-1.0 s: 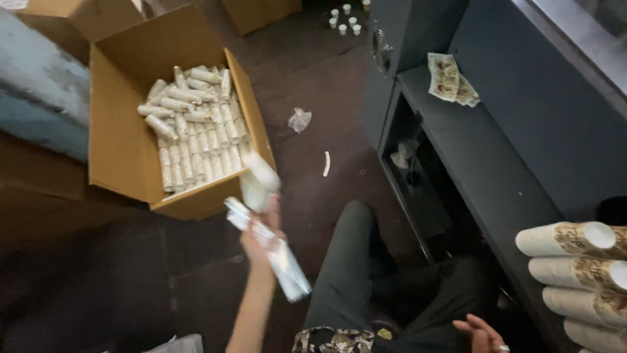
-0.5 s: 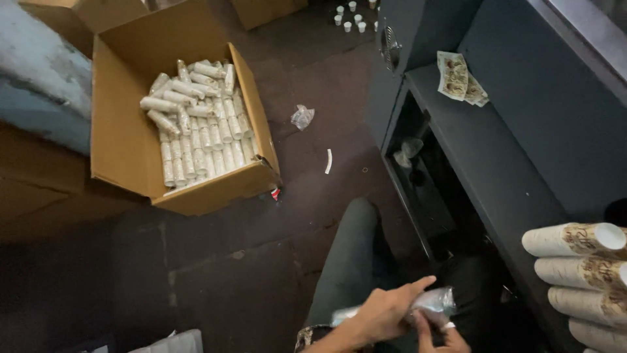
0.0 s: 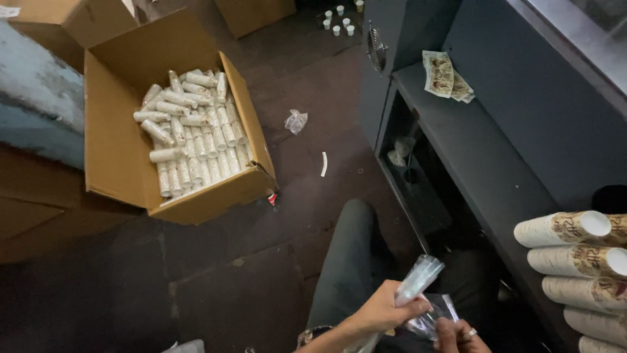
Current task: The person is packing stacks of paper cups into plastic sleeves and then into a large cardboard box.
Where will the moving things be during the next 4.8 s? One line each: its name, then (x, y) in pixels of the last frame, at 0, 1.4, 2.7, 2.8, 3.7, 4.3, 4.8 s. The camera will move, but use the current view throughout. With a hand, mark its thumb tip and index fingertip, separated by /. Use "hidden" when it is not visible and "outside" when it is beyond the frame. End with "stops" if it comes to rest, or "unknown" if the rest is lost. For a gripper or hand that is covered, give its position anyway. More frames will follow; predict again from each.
bundle of clear plastic sleeves: (402, 297) (406, 316) (466, 322) (451, 321) (254, 253) (419, 313) (407, 312)
stack of printed paper cups: (603, 346) (603, 346) (446, 349) outside (206, 154) (161, 134) (161, 134)
clear plastic sleeve: (433, 316) outside outside outside (207, 154) (161, 134) (161, 134)
clear plastic sleeve: hidden hidden hidden hidden hidden (439, 311) (431, 327)
left hand: (428, 312)/(426, 314) (420, 333)/(417, 333) (484, 345)/(479, 349) (463, 344)/(458, 346) (243, 221)/(259, 207) (423, 337)/(432, 290) (433, 314)/(427, 319)
right hand: (443, 321)/(443, 325) (437, 342)/outside outside outside (486, 319)/(465, 315) (423, 318)/(432, 309) (448, 322)/(443, 329)

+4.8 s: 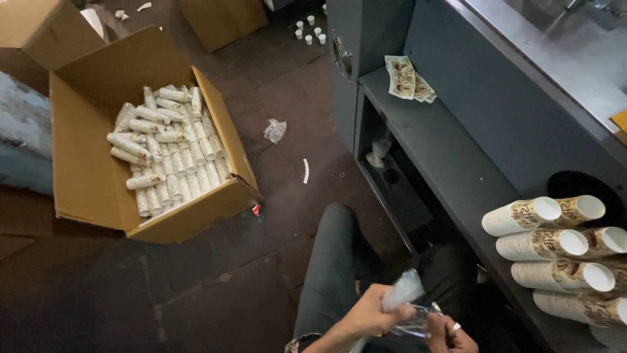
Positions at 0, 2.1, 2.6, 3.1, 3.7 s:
bundle of clear plastic sleeves: (388, 309) (504, 305) (474, 299) (391, 313) (314, 270)
stack of printed paper cups: (582, 308) (582, 308) (489, 332) (395, 340) (349, 292)
clear plastic sleeve: (413, 322) (563, 352) (489, 332) (406, 332) (349, 292)
left hand: (412, 308)/(407, 314) (556, 318)/(553, 317) (497, 308)/(499, 314) (404, 332)/(409, 324) (325, 244)/(345, 255)
right hand: (431, 316)/(427, 323) (619, 337)/(625, 337) (495, 338)/(490, 327) (438, 332)/(426, 331) (444, 314)/(441, 303)

